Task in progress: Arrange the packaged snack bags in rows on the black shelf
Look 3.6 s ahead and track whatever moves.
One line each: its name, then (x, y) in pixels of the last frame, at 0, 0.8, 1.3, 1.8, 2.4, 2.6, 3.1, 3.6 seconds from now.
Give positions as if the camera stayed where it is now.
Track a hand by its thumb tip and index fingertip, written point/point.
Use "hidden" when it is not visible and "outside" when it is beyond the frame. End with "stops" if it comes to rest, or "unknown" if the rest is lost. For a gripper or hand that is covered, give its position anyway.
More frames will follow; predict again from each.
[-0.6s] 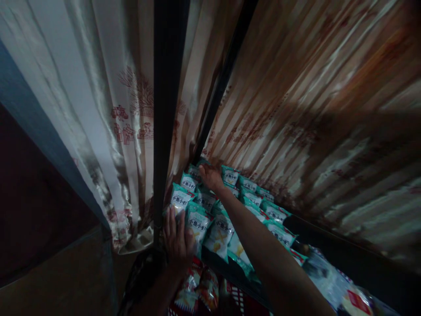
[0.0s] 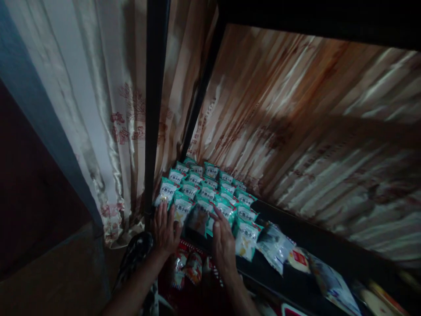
left hand: (179, 222)/(175, 205) (185, 240)/(186, 223) (181, 227)/(180, 211) (183, 225)/(181, 209) (183, 222)/(182, 208) (183, 223)/(181, 209) (185, 229)/(182, 212) (213, 257)/(219, 240)
right hand: (216, 224)/(209, 214) outside/(213, 295) (211, 260)/(204, 246) (204, 229)/(204, 218) (205, 228)/(206, 215) (205, 231)/(206, 218) (212, 243)/(211, 227) (243, 259)/(250, 245)

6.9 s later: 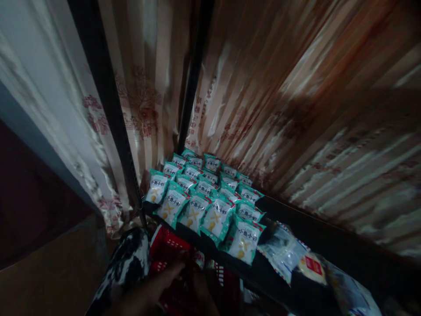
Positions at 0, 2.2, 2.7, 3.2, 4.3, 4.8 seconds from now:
orange and white snack bag with striped edges: hidden (184, 273) (183, 293) (179, 315) (190, 299) (186, 303)
left hand: (191, 267)/(187, 266) (189, 259)/(185, 254) (192, 274)/(189, 261) unknown

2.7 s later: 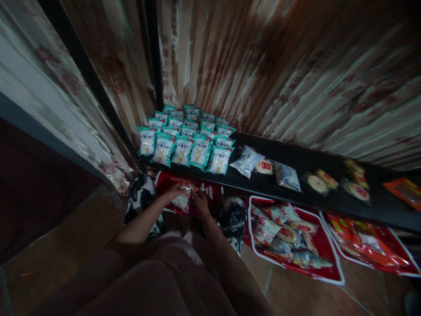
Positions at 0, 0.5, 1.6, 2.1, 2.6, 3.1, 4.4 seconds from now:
orange and white snack bag with striped edges: (184, 197) (182, 202) (188, 196) (186, 197) (190, 199) (192, 197) (187, 199)
right hand: (192, 190)/(193, 190) (194, 193)/(193, 196) (194, 199)/(194, 198) (194, 200)/(194, 200) (195, 200)/(195, 200) (193, 202)/(197, 198) (189, 218)/(183, 204)

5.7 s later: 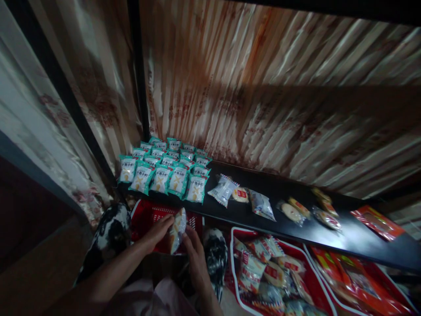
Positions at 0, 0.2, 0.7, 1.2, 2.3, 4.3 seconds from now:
orange and white snack bag with striped edges: (178, 230) (187, 231) (207, 233) (216, 220) (226, 195) (217, 165)
left hand: (178, 217)/(180, 219) (186, 221)/(186, 218) (209, 225)/(207, 211) (214, 217)/(214, 204) (227, 196)/(222, 182) unknown
right hand: (185, 234)/(184, 226) (197, 235)/(193, 226) (215, 233)/(213, 221) (220, 222)/(219, 216) (230, 191)/(226, 188) (218, 165)/(219, 161)

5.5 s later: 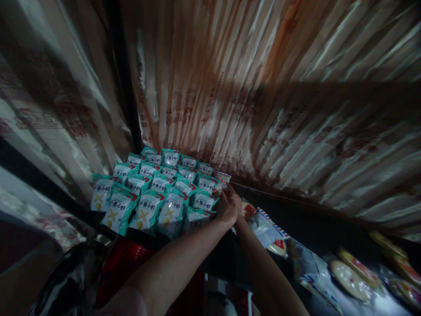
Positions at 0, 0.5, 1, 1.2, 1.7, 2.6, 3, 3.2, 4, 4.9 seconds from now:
teal and white snack bag: (119, 211) (119, 211) (119, 211) (119, 211) (119, 211) (119, 211) (119, 211) (119, 211) (119, 211) (106, 233)

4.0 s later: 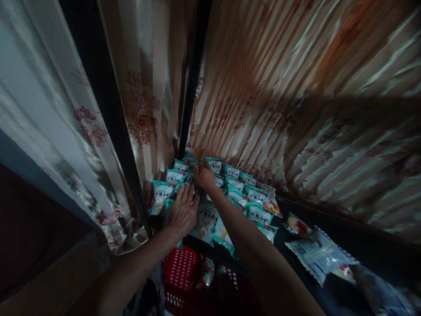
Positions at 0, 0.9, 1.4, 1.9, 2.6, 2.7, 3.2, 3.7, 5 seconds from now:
teal and white snack bag: (172, 219) (175, 242) (176, 243) (180, 233) (177, 225) (180, 219) (178, 213) stops
left hand: (196, 206)/(198, 197) (195, 210)/(199, 202) (192, 206)/(197, 200) (187, 202)/(192, 198) (170, 204)/(179, 199) (172, 207)/(181, 199) (177, 214)/(181, 201) (180, 213)/(181, 200) (188, 223)/(196, 217)

